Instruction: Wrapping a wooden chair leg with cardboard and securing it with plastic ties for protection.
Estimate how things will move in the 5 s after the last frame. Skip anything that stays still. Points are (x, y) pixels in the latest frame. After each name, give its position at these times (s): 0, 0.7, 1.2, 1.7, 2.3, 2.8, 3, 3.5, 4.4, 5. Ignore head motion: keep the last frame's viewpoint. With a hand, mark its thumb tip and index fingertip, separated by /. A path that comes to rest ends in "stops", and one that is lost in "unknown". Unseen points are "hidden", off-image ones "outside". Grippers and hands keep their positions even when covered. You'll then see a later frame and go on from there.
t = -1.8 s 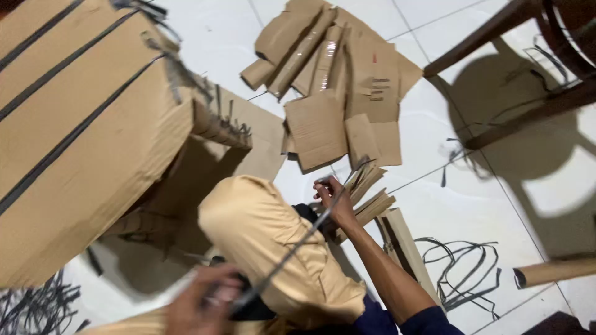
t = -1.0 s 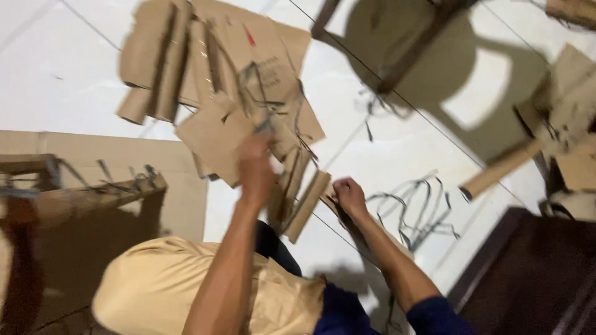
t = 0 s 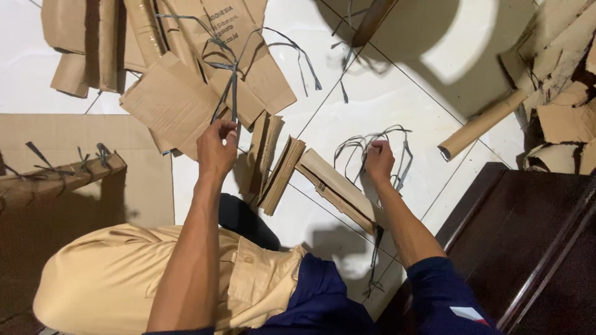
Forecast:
long grey plastic tie strands: (233, 70) (230, 79) (184, 174) (126, 99) stops
wide creased cardboard piece: (337, 191) (321, 206) (233, 207) hidden hidden hidden hidden hidden (134, 149) (134, 149)
left hand: (231, 135)/(235, 129) (234, 142)/(239, 135) (216, 229)/(255, 189) outside outside outside unknown
right hand: (373, 149)/(373, 144) (325, 184)/(332, 179) (265, 167)/(253, 133) outside unknown

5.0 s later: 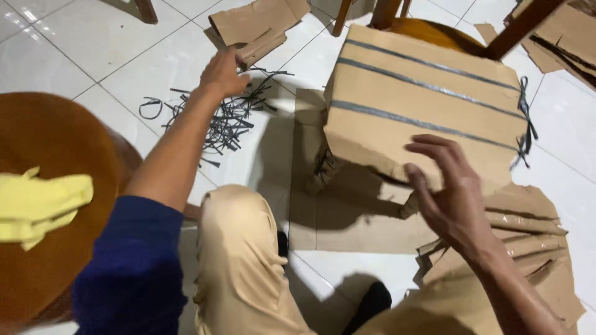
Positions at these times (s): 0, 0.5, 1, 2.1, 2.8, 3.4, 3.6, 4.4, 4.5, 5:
curled cardboard sleeve with clear tape: (263, 47) (263, 47) (263, 47) outside (451, 181) (497, 164) (518, 168) (489, 128) (439, 95) (397, 97)
wooden chair with cardboard-covered seat: (424, 102) (424, 102) (424, 102) (424, 102) (422, 95) (419, 99) (433, 104) (472, 112) stops
left hand: (244, 79)/(237, 64) (267, 96)/(262, 77) (250, 70)/(225, 62) outside (354, 64)/(341, 81) (352, 79)/(347, 91) (366, 102)/(355, 105) (380, 92)/(376, 74) (422, 79)/(412, 68) (401, 77)/(383, 72)
right hand: (409, 167)/(408, 148) (293, 53)/(288, 43) (298, 106)/(300, 106) (315, 49)/outside (455, 186)/(457, 180) (491, 166)/(482, 164) (515, 174)/(502, 166) (492, 152)/(480, 138) (443, 104)/(451, 95) (424, 85)/(437, 92)

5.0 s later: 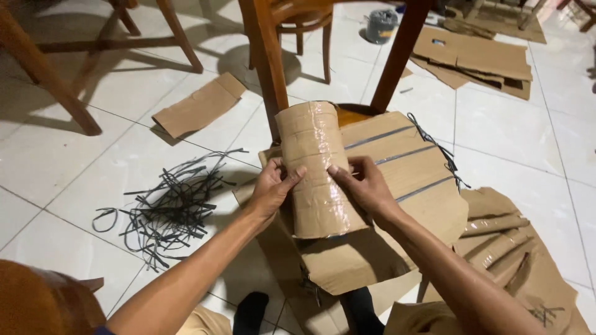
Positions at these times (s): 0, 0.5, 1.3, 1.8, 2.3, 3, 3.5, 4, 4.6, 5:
curled cardboard sleeve with clear tape: (319, 169) (345, 175) (374, 120) (406, 120) (319, 94) (286, 90) (275, 82) (276, 86) stops
narrow folded cardboard piece: hidden hidden (327, 136) (315, 159) (371, 166) stops
left hand: (304, 168)/(292, 163) (341, 185)/(331, 173) (328, 182)/(335, 154) (332, 192)/(323, 159) (350, 210)/(340, 196) (290, 121)/(253, 97) (288, 72)/(258, 57) (287, 78)/(257, 67) (269, 80)/(263, 76) (271, 87)/(264, 79)
right hand: (326, 170)/(345, 164) (348, 180)/(364, 167) (344, 161)/(390, 112) (389, 132)/(407, 113) (294, 122)/(324, 80) (271, 134)/(290, 107) (272, 138)/(301, 103) (282, 131)/(303, 100) (281, 65)/(300, 34) (250, 95)/(275, 67)

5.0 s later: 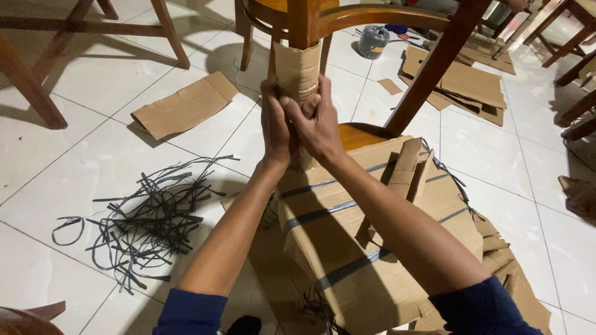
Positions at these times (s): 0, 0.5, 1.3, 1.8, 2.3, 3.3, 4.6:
left hand: (294, 89)/(285, 79) (275, 96)/(287, 103) (291, 81)/(298, 74) (296, 84)/(278, 59) (273, 74)/(270, 76) (298, 89)/(299, 84) (270, 69)/(276, 78)
right hand: (273, 96)/(299, 68) (277, 126)/(295, 124) (280, 122)/(290, 119) (278, 147)/(295, 121) (275, 142)/(290, 117) (271, 149)/(294, 132) (277, 152)/(285, 124)

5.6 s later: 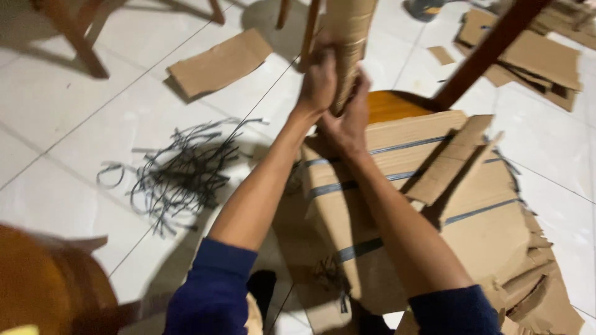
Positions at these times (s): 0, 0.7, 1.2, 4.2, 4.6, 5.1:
curled cardboard sleeve with clear tape: (346, 47) (354, 80) (361, 79) (343, 96) (366, 58) (363, 39)
left hand: (330, 48)/(340, 40) (272, 111)/(273, 108) (216, 182)/(210, 171) (202, 177)/(193, 177) (216, 180)/(211, 176) (239, 165)/(228, 161)
right hand: (315, 102)/(352, 66) (335, 95)/(342, 80) (339, 90)/(346, 80) (347, 78)/(346, 79) (340, 82)/(349, 68) (322, 76)/(335, 68)

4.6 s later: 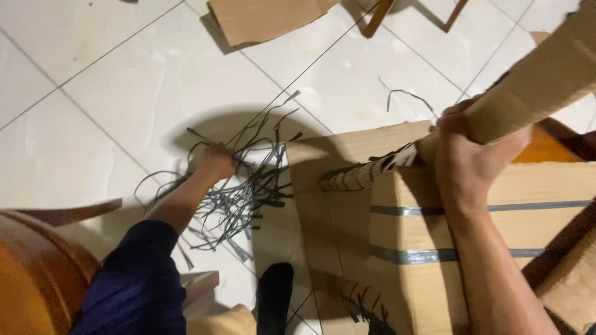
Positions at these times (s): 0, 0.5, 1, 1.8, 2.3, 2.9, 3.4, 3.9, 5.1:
curled cardboard sleeve with clear tape: (531, 88) (533, 46) (511, 47) (467, 47) (468, 55) (486, 65) (536, 96) (559, 106) outside
short grey plastic tie: hidden (260, 121) (226, 97) (235, 113) (415, 168) (420, 149) (485, 184) (528, 100) outside
left hand: (231, 166)/(226, 158) (261, 149)/(247, 140) (219, 117)/(212, 122) (257, 107)/(248, 98) (546, 62)/(503, 44) (522, 51)/(509, 42) outside/(585, 112) outside/(565, 91) outside
right hand: (455, 111)/(487, 99) (427, 97)/(456, 88) (432, 103)/(475, 80) (417, 114)/(450, 92) (418, 119)/(447, 98) (418, 124)/(452, 101) (542, 104)/(495, 92) outside outside

